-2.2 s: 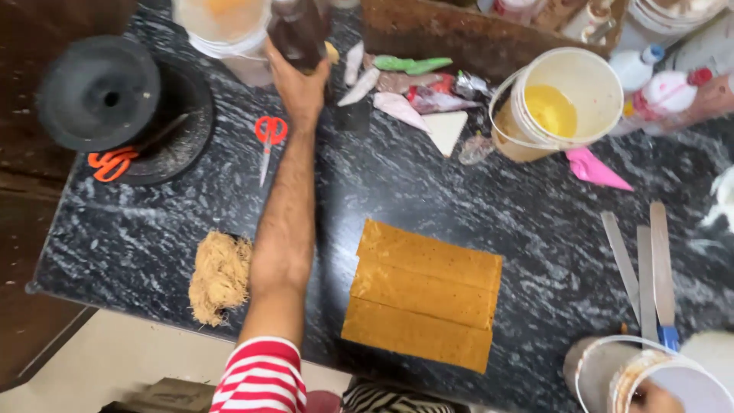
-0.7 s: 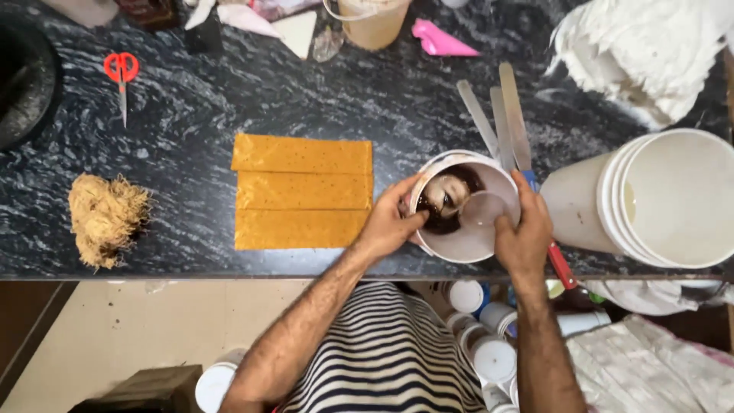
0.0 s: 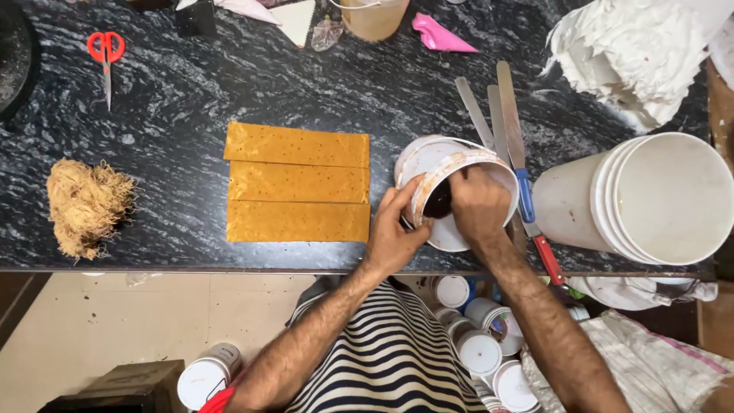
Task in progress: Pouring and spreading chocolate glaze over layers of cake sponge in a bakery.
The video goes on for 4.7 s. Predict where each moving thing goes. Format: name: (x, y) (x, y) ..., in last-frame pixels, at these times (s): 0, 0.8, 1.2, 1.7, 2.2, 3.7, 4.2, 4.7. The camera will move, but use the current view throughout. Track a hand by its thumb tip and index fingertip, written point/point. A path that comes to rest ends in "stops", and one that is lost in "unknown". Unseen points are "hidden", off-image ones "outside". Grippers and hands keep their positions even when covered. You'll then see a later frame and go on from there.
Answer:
stained white glaze bucket: (455, 193) (434, 180) (442, 181) (449, 185) (437, 180) (430, 177) (433, 183) (441, 189)
small clear plastic cup: (497, 187) (524, 137) (510, 153) (493, 158) (479, 162) (490, 156) (465, 168) hidden
left hand: (428, 224)/(421, 176) (412, 209)/(390, 166) (417, 212)/(396, 165) (430, 233)/(421, 181) (412, 217)/(395, 167) (409, 209)/(387, 162) (410, 217)/(390, 170) (421, 235)/(417, 187)
right hand: (460, 179)/(458, 168) (550, 155)/(560, 138) (517, 185)/(523, 187) (442, 191)/(442, 183) (492, 175)/(503, 160) (507, 169)/(520, 157) (479, 191)/(475, 187) (438, 197)/(436, 187)

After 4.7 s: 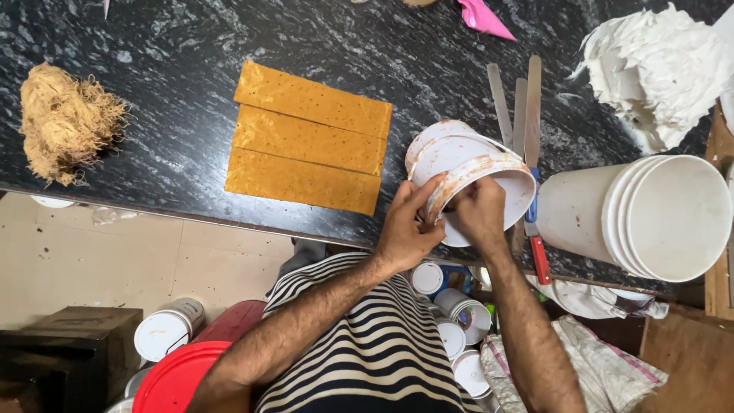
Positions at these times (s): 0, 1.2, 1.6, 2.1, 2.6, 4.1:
stained white glaze bucket: (469, 181) (466, 185) (468, 168) (434, 156) (446, 167) (465, 165)
small clear plastic cup: hidden (496, 173) (507, 158) (523, 136) (485, 161) (473, 152)
left hand: (439, 225)/(445, 175) (438, 222)/(423, 198) (446, 225)/(430, 198) (416, 197)/(393, 177) (418, 207)/(398, 184) (440, 214)/(416, 191)
right hand: (456, 188)/(456, 178) (503, 198)/(500, 192) (453, 177)/(452, 165) (538, 157)/(552, 143) (487, 182)/(486, 179) (490, 177)/(479, 168)

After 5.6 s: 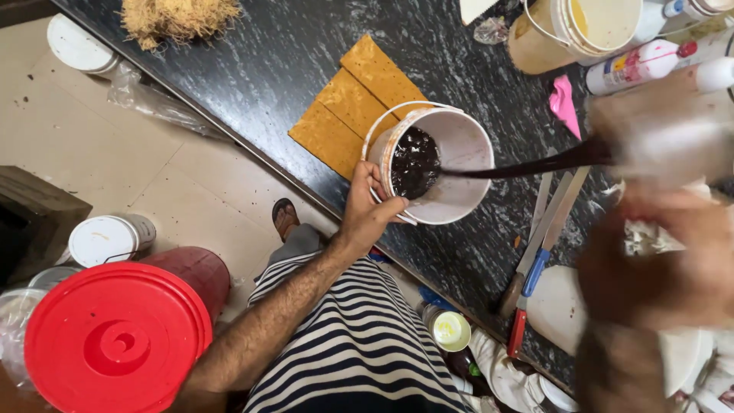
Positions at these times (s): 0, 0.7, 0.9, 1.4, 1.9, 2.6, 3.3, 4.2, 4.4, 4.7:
stained white glaze bucket: (434, 164) (409, 123) (387, 100) outside hidden hidden hidden hidden hidden hidden
small clear plastic cup: (654, 132) (505, 92) (473, 84) (405, 66) (460, 144) (477, 185) (470, 180) (379, 85) (374, 72) (393, 80)
left hand: (404, 200)/(385, 179) (400, 194)/(388, 164) (382, 169)/(364, 140) (218, 28)/(191, 14) (314, 98)/(242, 82) (433, 209)/(373, 192) (440, 205)/(369, 191) (373, 139)/(298, 127) (378, 145)/(301, 128) (365, 144)/(289, 101)
right hand: (639, 194)/(629, 199) (405, 145)/(407, 135) (395, 123)/(390, 108) (430, 73)/(429, 51) (485, 151)/(484, 129) (499, 192)/(498, 170) (492, 186)/(489, 163) (399, 87)/(395, 64) (394, 76)/(391, 53) (414, 85)/(412, 61)

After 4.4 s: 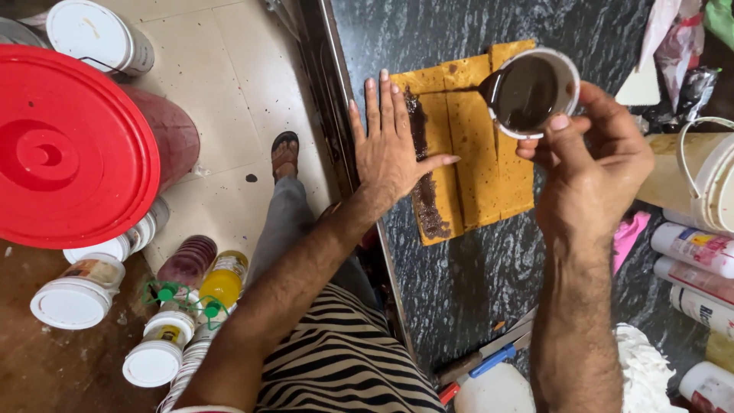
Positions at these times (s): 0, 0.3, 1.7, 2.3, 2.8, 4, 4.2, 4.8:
small clear plastic cup: (532, 93) (549, 119) (594, 101) (596, 246) (609, 184) (608, 213) (622, 184) (664, 61)
left hand: (454, 163)/(390, 88) (442, 154)/(400, 50) (438, 140)/(430, 13) (435, 314)/(433, 234) (487, 236)/(460, 141) (465, 292)/(477, 196) (482, 235)/(475, 130) (483, 149)/(497, 44)
right hand: (553, 116)/(570, 86) (569, 143)/(590, 115) (618, 128)/(640, 105) (616, 272)/(639, 254) (632, 210)/(660, 188) (631, 236)/(653, 219) (644, 208)/(665, 193) (683, 86)/(716, 67)

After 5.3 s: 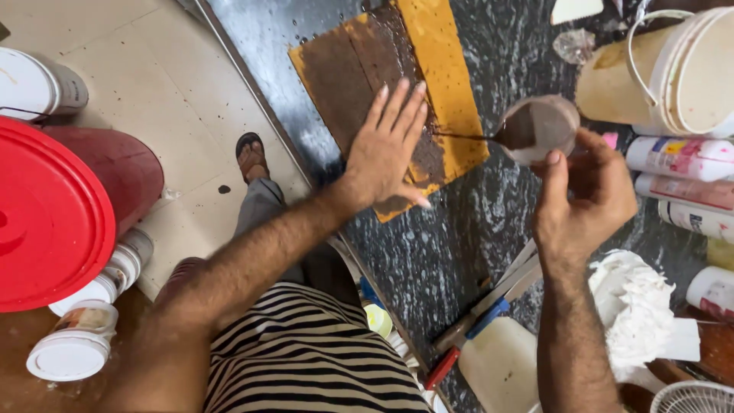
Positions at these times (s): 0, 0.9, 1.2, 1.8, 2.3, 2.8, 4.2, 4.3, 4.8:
stained white glaze bucket: hidden hidden hidden hidden outside outside (579, 73) (556, 75) outside
small clear plastic cup: (538, 130) (517, 217) (485, 235) (563, 255) (626, 168) (394, 140) (472, 199) (473, 198) (527, 209)
left hand: (426, 212)/(420, 102) (434, 283)/(421, 198) (435, 263)/(381, 196) (427, 261)/(397, 187) outside outside (432, 149)/(480, 37) (437, 147)/(464, 14) outside
right hand: (560, 152)/(573, 140) (534, 241)/(548, 234) (504, 255)/(517, 248) (577, 282)/(579, 294) (613, 215)/(631, 223) (410, 159)/(426, 150) (490, 223)/(501, 204) (491, 224)/(503, 205) (538, 235)/(556, 216)

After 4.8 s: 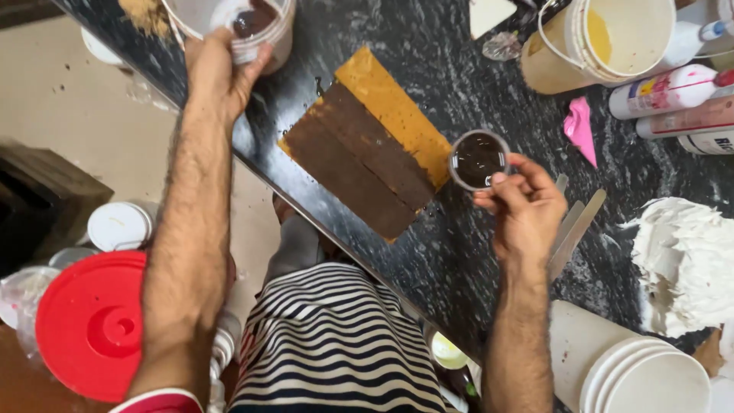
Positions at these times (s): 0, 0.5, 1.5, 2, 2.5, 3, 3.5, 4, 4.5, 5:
small clear plastic cup: (478, 161) (493, 157) (420, 47) (466, 68) (506, 109) (454, 29) (486, 54) (531, 140) (456, 57) (491, 73)
left hand: (227, 26)/(227, 17) (440, 203)/(410, 146) (378, 124)/(337, 55) (406, 130)/(355, 59) (425, 171)/(396, 98) (379, 116)/(364, 39) (404, 144)/(381, 56) (444, 242)/(439, 161) (383, 127)/(340, 57) (410, 154)/(384, 70)
right hand: (495, 176)/(504, 157) (511, 169)/(519, 154) (440, 58)/(448, 38) (486, 78)/(494, 61) (524, 121)/(535, 104) (471, 38)/(481, 20) (505, 65)/(518, 48) (548, 153)/(563, 137) (472, 67)/(484, 48) (508, 85)/(521, 69)

